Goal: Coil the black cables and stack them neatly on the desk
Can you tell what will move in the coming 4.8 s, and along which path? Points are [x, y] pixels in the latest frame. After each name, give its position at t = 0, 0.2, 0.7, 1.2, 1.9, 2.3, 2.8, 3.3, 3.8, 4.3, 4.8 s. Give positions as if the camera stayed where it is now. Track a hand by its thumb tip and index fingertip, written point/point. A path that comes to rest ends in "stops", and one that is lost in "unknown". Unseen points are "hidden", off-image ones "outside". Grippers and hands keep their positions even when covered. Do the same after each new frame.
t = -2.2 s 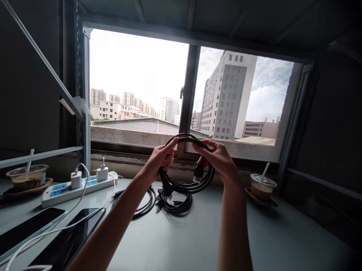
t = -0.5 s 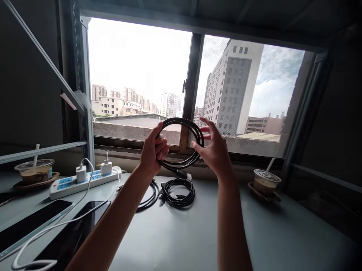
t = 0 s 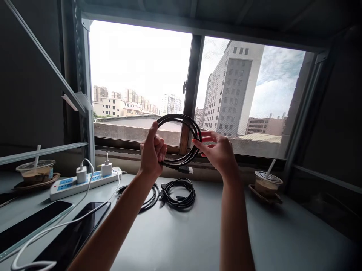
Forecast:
black coiled cable: [177, 141] [179, 140] [175, 138] [174, 139] [170, 142] [189, 146] [192, 145] [179, 177] [182, 193] [184, 197] [185, 197]
left hand: [159, 123]/[151, 150] [160, 124]/[153, 152] [162, 125]/[153, 152] [162, 124]/[154, 149] [168, 127]/[164, 153] [183, 129]/[169, 157] [192, 140]/[185, 151] [167, 172]/[162, 177] [170, 187]/[168, 192] [174, 164]/[168, 174] [182, 186]/[173, 188]
right hand: [192, 141]/[197, 135] [194, 139]/[198, 140] [195, 134]/[196, 131] [190, 146]/[198, 124] [193, 150]/[191, 136] [196, 135]/[194, 131] [206, 137]/[204, 136] [190, 175]/[189, 177] [189, 189]/[195, 195] [185, 182]/[191, 177] [191, 187]/[195, 188]

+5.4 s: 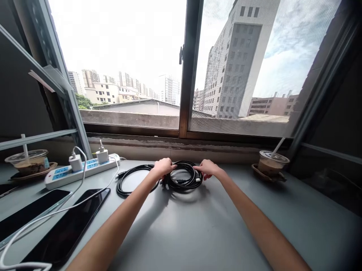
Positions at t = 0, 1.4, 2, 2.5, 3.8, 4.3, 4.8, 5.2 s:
left hand: [178, 166]/[171, 173] [193, 183]/[189, 185] [192, 181]/[194, 179] [186, 165]/[184, 156] [176, 165]/[172, 161] [172, 169]/[171, 166] [177, 163]/[172, 166] [177, 163]/[171, 166]
right hand: [193, 168]/[202, 176] [193, 172]/[200, 172] [187, 161]/[186, 164] [189, 166]/[187, 160] [185, 170]/[186, 167] [185, 173]/[186, 170] stops

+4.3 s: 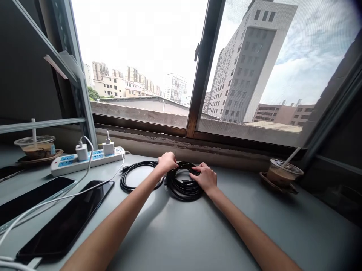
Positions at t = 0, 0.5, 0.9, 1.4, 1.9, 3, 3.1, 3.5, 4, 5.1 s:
left hand: [177, 167]/[176, 165] [183, 162]/[177, 165] [182, 162]/[176, 165] [198, 171]/[199, 167] [189, 174]/[195, 170] [191, 159]/[195, 159] [187, 154]/[190, 153] [169, 139]/[171, 138] [173, 143]/[164, 157] [163, 169]/[158, 174]
right hand: [190, 173]/[191, 170] [192, 173]/[192, 170] [192, 171]/[191, 168] [195, 171]/[192, 165] [197, 171]/[194, 168] [202, 165]/[198, 166] [205, 166]/[201, 168] [206, 176]/[208, 179] [206, 174]/[209, 181] [206, 172]/[208, 179]

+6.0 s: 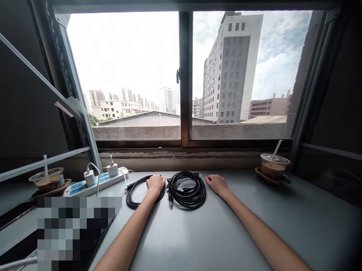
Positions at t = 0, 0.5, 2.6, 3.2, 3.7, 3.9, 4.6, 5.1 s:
black coiled cable: [145, 191] [145, 191] [145, 191] [145, 193] [141, 167] [141, 149] [142, 134] [175, 143]
right hand: [207, 177]/[208, 184] [207, 176]/[208, 184] [206, 178]/[209, 187] [207, 179]/[209, 185] [207, 177]/[210, 184] [209, 166]/[211, 175] [163, 133]/[164, 136] [213, 113]/[217, 117]

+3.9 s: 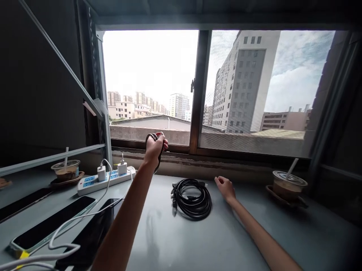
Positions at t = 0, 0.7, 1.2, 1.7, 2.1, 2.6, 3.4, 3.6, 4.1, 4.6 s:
black coiled cable: [154, 151] [170, 146] [190, 154] [194, 138] [203, 148] [204, 155] [200, 160] [200, 162] [209, 160] [216, 160]
left hand: [163, 137]/[162, 135] [190, 126]/[191, 127] [171, 129]/[176, 125] [144, 124]/[145, 127] [141, 113]/[143, 137] [190, 125]/[184, 154] [200, 140]/[195, 158] [202, 148]/[195, 158] [205, 145]/[200, 140] [198, 142]/[199, 155]
right hand: [216, 176]/[218, 185] [179, 140]/[178, 142] [227, 125]/[231, 129] [301, 130]/[271, 120] [284, 128]/[273, 116] [212, 136]/[217, 125] [202, 132]/[199, 130] [194, 138]/[194, 132] [210, 141]/[204, 137] [219, 137]/[215, 129]

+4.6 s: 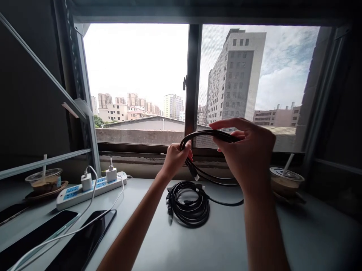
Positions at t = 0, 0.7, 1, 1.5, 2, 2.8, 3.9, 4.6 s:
black coiled cable: [213, 161] [203, 154] [200, 162] [207, 143] [200, 145] [208, 151] [204, 137] [202, 154]
left hand: [193, 141]/[194, 156] [184, 139]/[177, 151] [188, 140]/[179, 151] [194, 145]/[186, 153] [182, 139]/[174, 151] [209, 163]/[212, 175] [187, 133]/[187, 142] [181, 133]/[180, 149]
right hand: [214, 135]/[210, 126] [208, 132]/[208, 127] [200, 135]/[201, 129] [219, 122]/[215, 124] [207, 134]/[207, 128] [211, 132]/[208, 116] [219, 124]/[222, 109] [209, 131]/[205, 125]

